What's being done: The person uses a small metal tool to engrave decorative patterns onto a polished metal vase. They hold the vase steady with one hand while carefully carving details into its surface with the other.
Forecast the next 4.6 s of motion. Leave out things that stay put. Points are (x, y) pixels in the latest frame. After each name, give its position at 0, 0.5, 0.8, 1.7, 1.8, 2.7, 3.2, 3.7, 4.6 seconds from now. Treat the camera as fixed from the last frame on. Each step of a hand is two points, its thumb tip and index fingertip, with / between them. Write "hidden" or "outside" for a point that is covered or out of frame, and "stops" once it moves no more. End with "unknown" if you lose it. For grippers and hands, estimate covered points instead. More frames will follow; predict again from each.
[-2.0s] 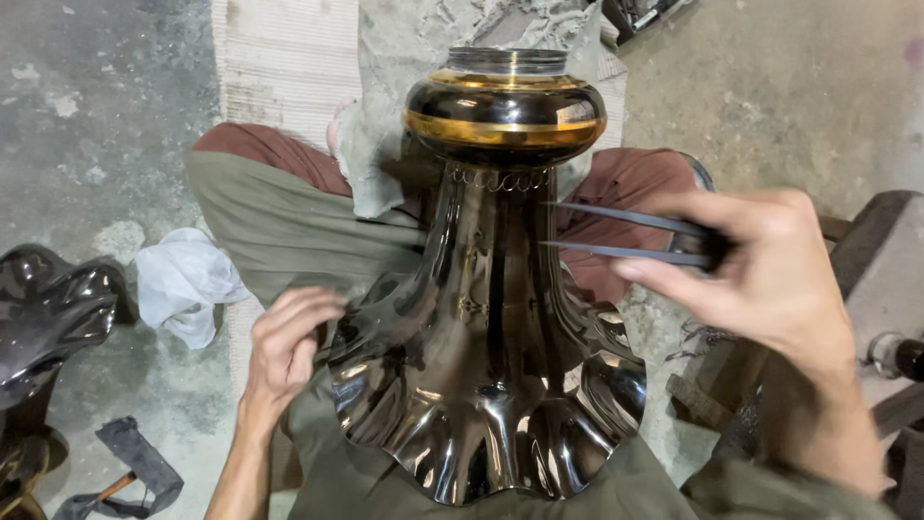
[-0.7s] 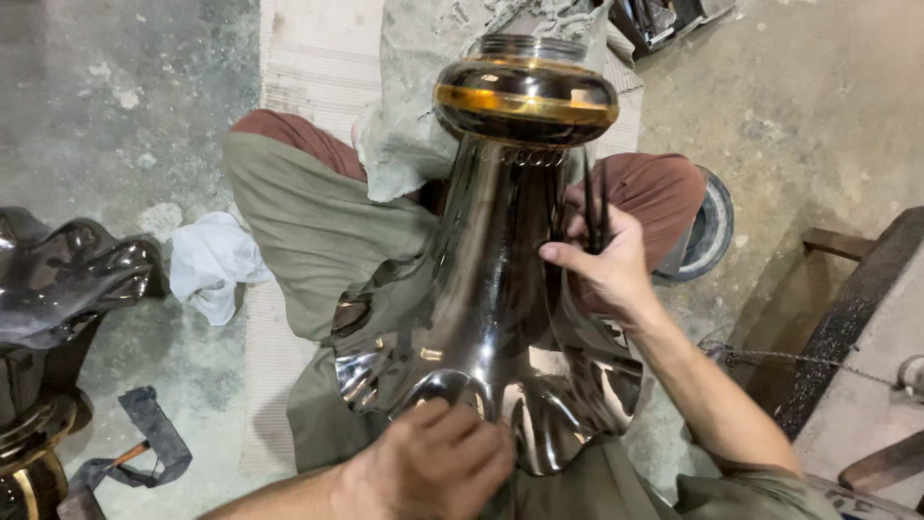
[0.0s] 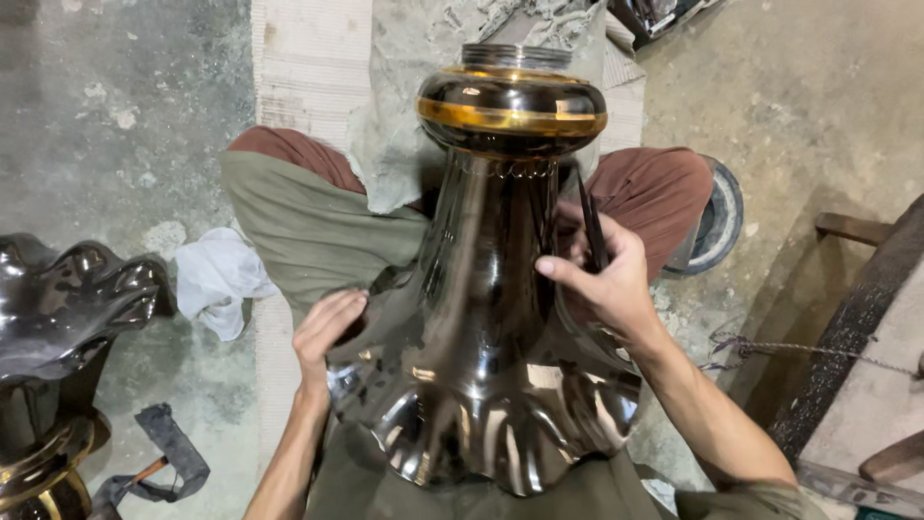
black and gold fluted metal vase: (491, 286) (512, 283) (500, 282) (485, 281) stops
dark metal divider compass: (593, 231) (609, 225) (592, 226) (586, 220) (574, 228) (604, 259) (610, 250) stops
left hand: (360, 324)/(363, 301) (482, 460)/(482, 434) (391, 393)/(378, 351) (427, 438)/(427, 443) (400, 420)/(384, 444) (513, 345)/(521, 265) (518, 312)/(537, 236) (520, 308)/(538, 235) (518, 306)/(544, 232)
right hand: (544, 270)/(561, 211) (565, 260)/(595, 243) (548, 263)/(572, 242) (541, 265)/(573, 244) (529, 268)/(563, 252) (592, 274)/(607, 228) (594, 267)/(607, 225) (597, 266)/(610, 224) (609, 271)/(617, 223)

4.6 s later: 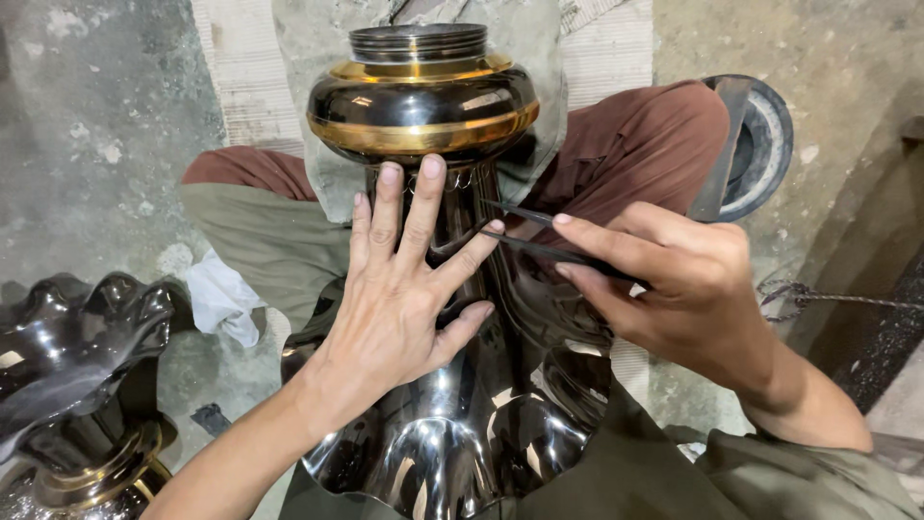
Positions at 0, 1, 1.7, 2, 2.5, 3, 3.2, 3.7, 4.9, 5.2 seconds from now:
dark metal divider compass: (570, 246) (567, 237) (514, 224) (503, 221) (575, 206) (565, 223) (551, 225) (579, 230) (545, 250) (541, 253)
left hand: (485, 309)/(497, 227) (486, 308)/(496, 225) (459, 291)/(355, 141) (462, 288)/(355, 137) (463, 289)/(354, 137) (470, 283)/(356, 139) (477, 281)/(360, 139) (527, 262)/(511, 205) (413, 210)/(387, 126) (408, 208)/(385, 125)
right hand: (570, 269)/(563, 219) (563, 255)/(551, 201) (573, 225)/(507, 218) (554, 220)/(504, 181) (617, 199)/(529, 180) (577, 254)/(548, 191) (559, 238)/(572, 231) (550, 207)/(581, 236) (616, 288)/(514, 242) (553, 287)/(533, 218)

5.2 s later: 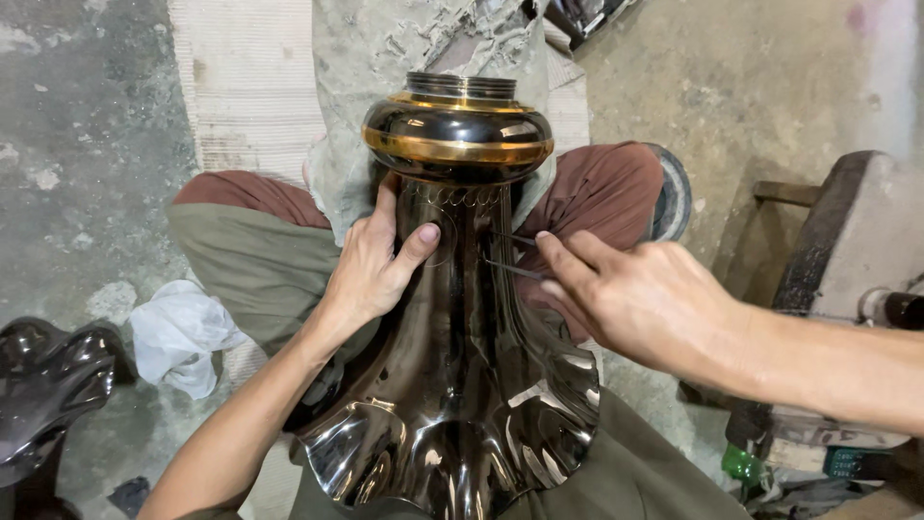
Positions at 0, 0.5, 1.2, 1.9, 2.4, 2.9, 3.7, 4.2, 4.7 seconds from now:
black and gold fluted metal vase: (452, 299) (452, 300) (454, 296) (448, 277) (463, 294) (477, 301) (474, 294) (478, 291) (473, 297)
dark metal divider compass: (546, 263) (561, 234) (617, 284) (638, 426) outside (479, 502) (586, 263) (596, 258) (584, 254)
left hand: (434, 224)/(396, 158) (431, 228)/(394, 162) (366, 355)/(356, 281) (292, 337)/(305, 324) (369, 282)/(371, 265) (490, 322)/(440, 217) (491, 318)/(513, 251) (482, 328)/(456, 231) (480, 327)/(507, 254)
right hand: (560, 290)/(536, 235) (600, 236)/(530, 225) (594, 325)/(584, 278) (605, 393)/(612, 392) (513, 482)/(489, 464) (500, 511)/(468, 473) (573, 284)/(580, 236) (582, 275)/(590, 229) (574, 274)/(576, 230)

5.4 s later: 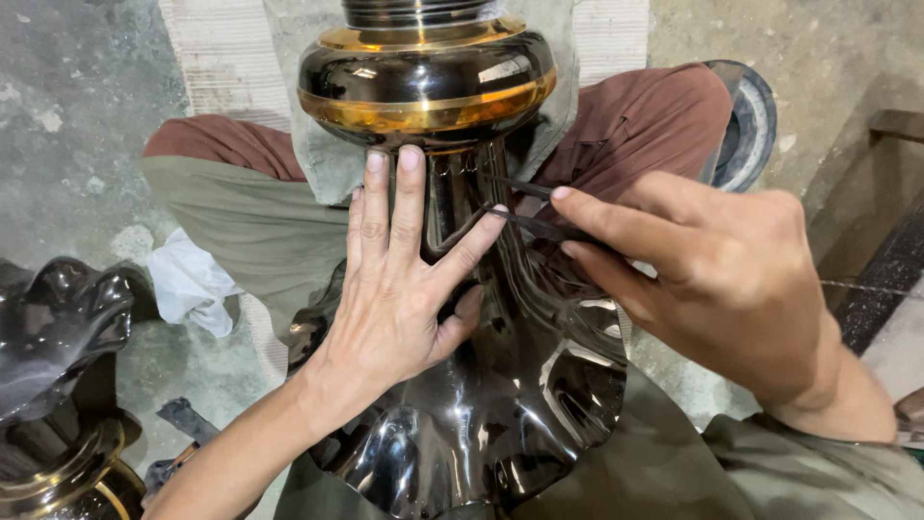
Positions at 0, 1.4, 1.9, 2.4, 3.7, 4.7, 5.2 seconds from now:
dark metal divider compass: (575, 224) (557, 208) (581, 210) (582, 208) (497, 215) (540, 213) (541, 186)
left hand: (473, 297)/(500, 213) (485, 293)/(503, 217) (484, 289)/(503, 210) (484, 288)/(504, 209) (469, 301)/(368, 152) (479, 293)/(380, 149) (508, 219)/(505, 209)
right hand: (570, 248)/(564, 194) (579, 239)/(553, 189) (576, 233)/(562, 177) (574, 237)/(563, 176) (574, 220)/(561, 181) (564, 218)/(606, 252) (532, 208)/(532, 174)

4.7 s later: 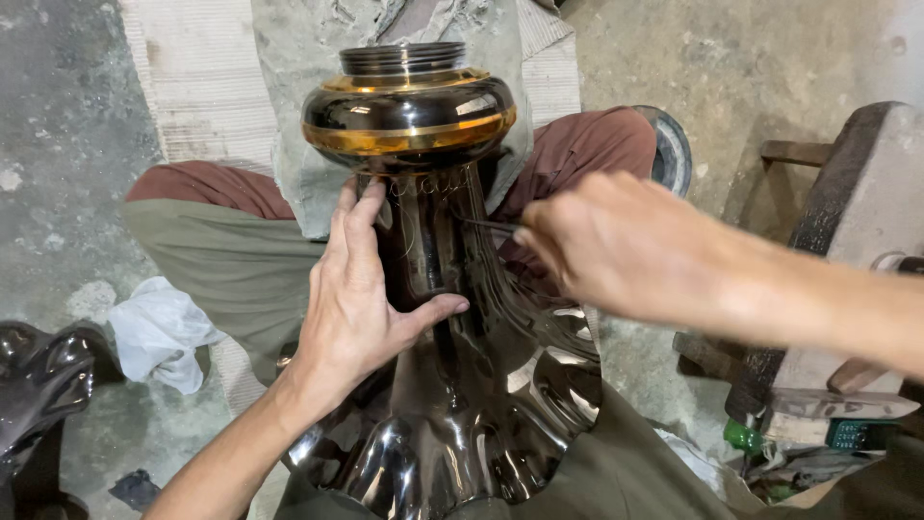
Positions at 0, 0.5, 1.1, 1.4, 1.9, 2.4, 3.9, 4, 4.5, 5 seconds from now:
black and gold fluted metal vase: (430, 289) (425, 290) (415, 297) (413, 295) (422, 291) (431, 284) (431, 258) (436, 261) (430, 290) (434, 284)
dark metal divider compass: (508, 227) (509, 199) (451, 222) (503, 248) (504, 247) (506, 212) (523, 493) outside outside (449, 431)
left hand: (460, 305)/(366, 180) (482, 234)/(478, 225) (422, 139)/(379, 51) (425, 145)/(381, 58) (415, 149)/(378, 59) (410, 153)/(373, 69) (331, 302)/(331, 281) (360, 280)/(362, 261) (405, 289)/(342, 207) (450, 297)/(352, 185)
right hand: (529, 228)/(566, 257) (504, 215)/(500, 191) (532, 266)/(479, 209) (597, 272)/(493, 248) (595, 247)/(505, 212) (560, 200)/(479, 199) (569, 461)/(553, 434) (511, 502)/(501, 469) (430, 500)/(439, 489) (471, 465)/(432, 404)

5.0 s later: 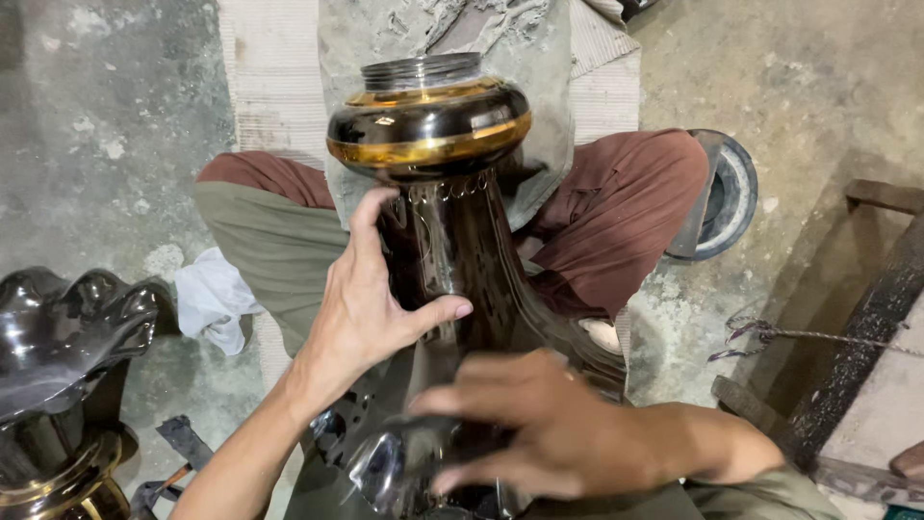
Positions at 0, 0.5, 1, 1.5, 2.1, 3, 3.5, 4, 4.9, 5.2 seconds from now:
dark metal divider compass: (440, 441) (583, 239) (573, 234) (572, 232) (565, 230) (505, 234) (494, 232) (485, 234) (562, 224) (568, 234)
left hand: (468, 306)/(386, 186) (475, 299)/(493, 240) (477, 297)/(500, 236) (478, 299)/(500, 237) (479, 300)/(499, 238) (465, 309)/(434, 281) (464, 310)/(425, 280) (470, 310)/(432, 278) (477, 298)/(502, 241) (480, 296)/(504, 233)
right hand: (458, 479)/(428, 411) (565, 265)/(576, 206) (560, 258)/(559, 209) (558, 257)/(554, 207) (558, 255)/(550, 210) (537, 255)/(506, 225) (566, 245)/(517, 224) (553, 251)/(484, 246) (562, 243)/(550, 203) (557, 254)/(554, 206)

